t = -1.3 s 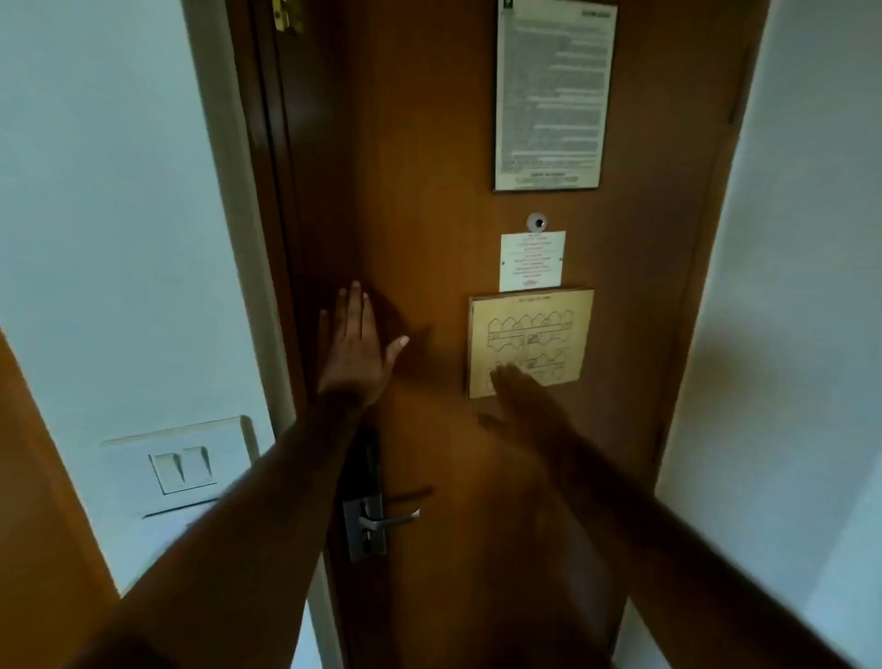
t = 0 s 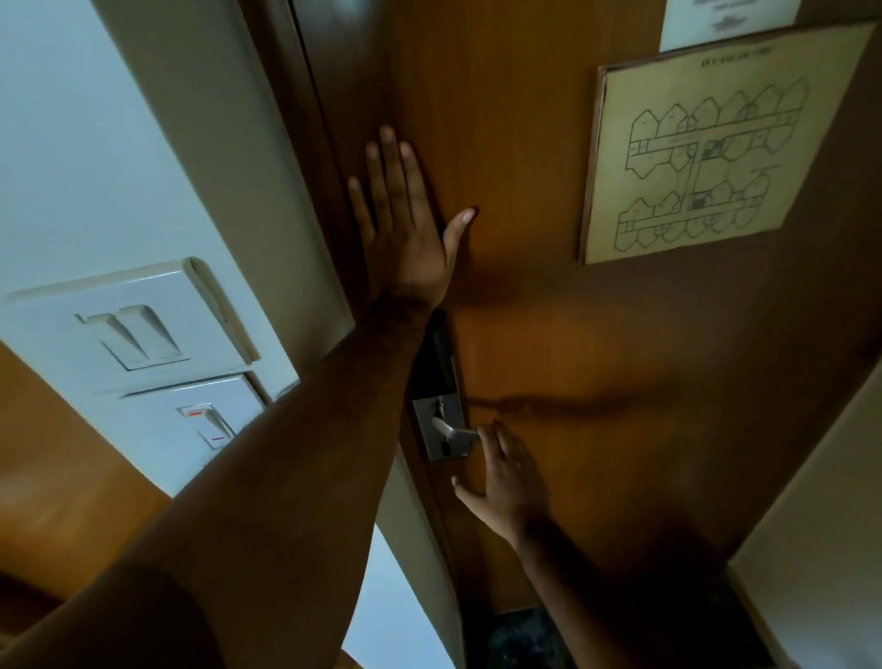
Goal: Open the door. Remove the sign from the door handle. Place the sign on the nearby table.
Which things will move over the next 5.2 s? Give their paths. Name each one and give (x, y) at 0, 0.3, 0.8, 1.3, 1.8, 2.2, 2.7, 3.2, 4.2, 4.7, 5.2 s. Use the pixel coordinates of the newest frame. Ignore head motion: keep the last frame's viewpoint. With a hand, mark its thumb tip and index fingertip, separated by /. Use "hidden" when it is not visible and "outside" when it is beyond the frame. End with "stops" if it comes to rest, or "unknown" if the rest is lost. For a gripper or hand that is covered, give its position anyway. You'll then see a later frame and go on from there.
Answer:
brown wooden door: (586, 297) (601, 288) (656, 295) (850, 385) outside outside hidden hidden outside stops
left hand: (466, 199)/(390, 150) (452, 238)/(404, 168) (429, 411)/(308, 321) outside/(480, 557) outside/(566, 624) outside outside (680, 527)/(710, 489) unknown
right hand: (451, 473)/(482, 420) (464, 517)/(497, 453) (517, 668)/(571, 557) outside unknown

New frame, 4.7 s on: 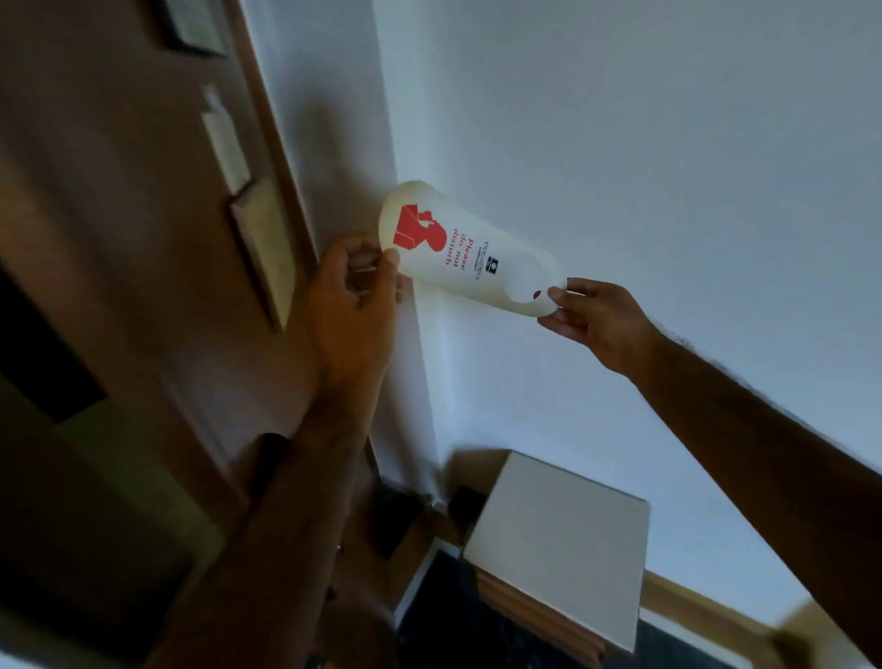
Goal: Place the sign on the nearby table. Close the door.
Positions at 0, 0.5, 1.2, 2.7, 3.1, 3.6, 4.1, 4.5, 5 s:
brown wooden door: (220, 303) (220, 303) (220, 303) (220, 303) (220, 303) (199, 312) (199, 302) (122, 327) (60, 340)
do-not-disturb hanger sign: (471, 252) (553, 432) (551, 540) hidden hidden hidden hidden hidden hidden
left hand: (390, 251)/(379, 241) (495, 437)/(491, 436) (510, 552)/(503, 553) (517, 103)/(460, 39) (468, 100)/(397, 27) (218, 360)/(170, 271) (185, 329)/(132, 232) (23, 333)/outside outside
right hand: (552, 292)/(549, 289) (605, 462)/(607, 458) (595, 570)/(602, 564) (581, 118)/(622, 37) (503, 172)/(526, 87) (319, 426)/(306, 347) (275, 530)/(267, 455) (162, 547)/(179, 486) (41, 520)/(97, 485)

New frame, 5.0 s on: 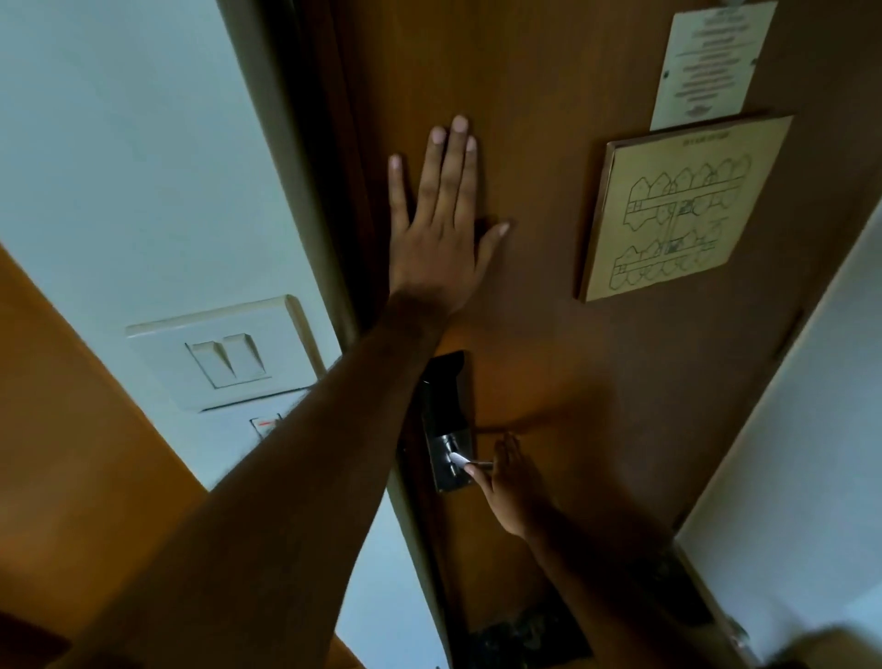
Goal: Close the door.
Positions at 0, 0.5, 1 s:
brown wooden door: (579, 297) (556, 274) (559, 268)
left hand: (504, 214)/(457, 138) (482, 186)/(434, 133) (480, 186)/(433, 134)
right hand: (474, 460)/(503, 434) (452, 421)/(486, 401) (448, 417)/(486, 377)

